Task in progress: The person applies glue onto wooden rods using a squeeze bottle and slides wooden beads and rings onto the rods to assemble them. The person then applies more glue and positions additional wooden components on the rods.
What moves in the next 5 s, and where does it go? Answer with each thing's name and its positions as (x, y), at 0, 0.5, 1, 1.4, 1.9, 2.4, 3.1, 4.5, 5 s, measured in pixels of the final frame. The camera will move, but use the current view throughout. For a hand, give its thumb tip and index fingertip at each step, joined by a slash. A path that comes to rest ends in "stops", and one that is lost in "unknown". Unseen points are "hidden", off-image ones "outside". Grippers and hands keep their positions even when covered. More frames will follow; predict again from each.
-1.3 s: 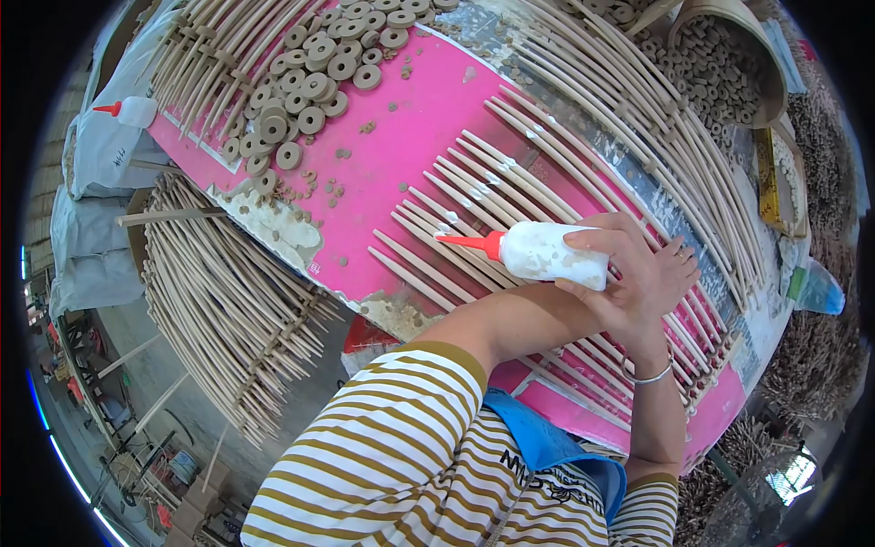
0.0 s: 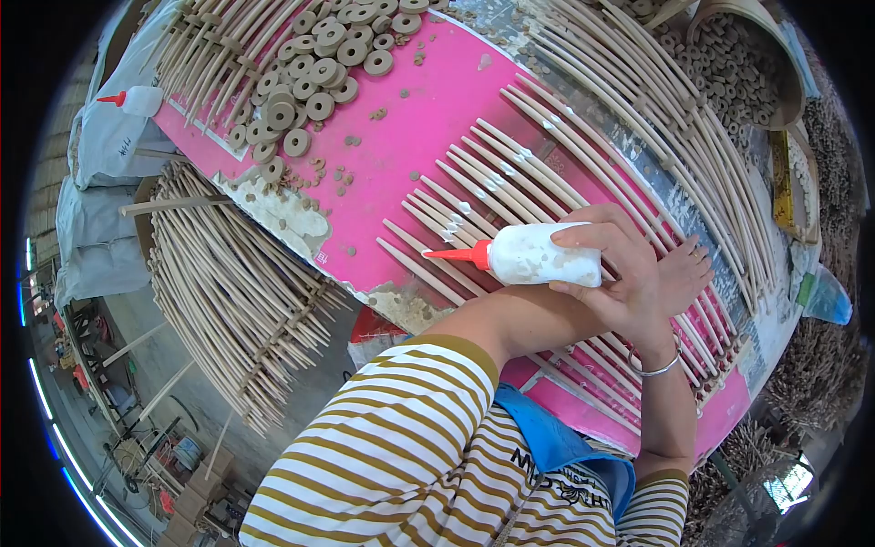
white squeeze glue bottle with red nozzle: (532, 254) (524, 255) (533, 258) (752, 384) (721, 402) stops
long pale wooden rod: (643, 187) (643, 187) (643, 187) (643, 187) (643, 187) (643, 187) (643, 187) (639, 218) (638, 207)
brown wooden ring: hidden hidden hidden hidden hidden hidden hidden outside (499, 48)
left hand: (694, 286)/(706, 271) (694, 284)/(706, 269) (689, 284)/(704, 271) (688, 297)/(715, 277) (687, 292)/(710, 277) (688, 288)/(710, 273) (651, 340)/(688, 323) outside (512, 37)/(516, 36)
right hand: (553, 287)/(561, 239) (549, 285)/(553, 233) (562, 289)/(567, 238) (748, 404)/(755, 403) (714, 416)/(720, 427) (623, 471)/(629, 469) (623, 452)/(630, 445) (711, 284)/(720, 270) (707, 279)/(711, 277)

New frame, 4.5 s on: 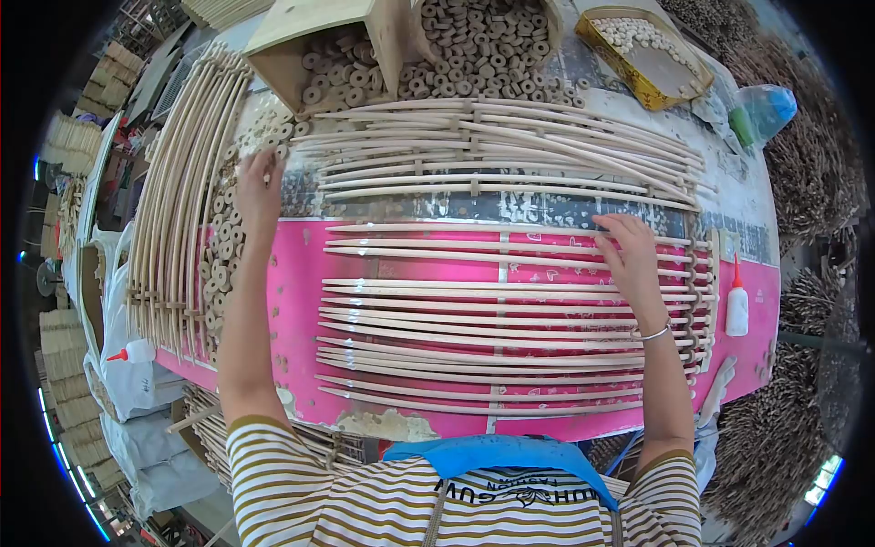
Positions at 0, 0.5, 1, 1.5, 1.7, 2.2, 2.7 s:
long pale wooden rod: (526, 228) (520, 220) (515, 213) (517, 211) (520, 209) stops
brown wooden ring: (267, 155) (298, 227) (312, 232) (335, 216) (349, 213) (372, 207) (378, 214)
left hand: (280, 162)/(275, 147) (295, 217)/(304, 206) (295, 219)/(310, 205) (327, 211)/(310, 194) (345, 205)/(307, 194) (344, 208)/(298, 175) (372, 228)/(373, 201)

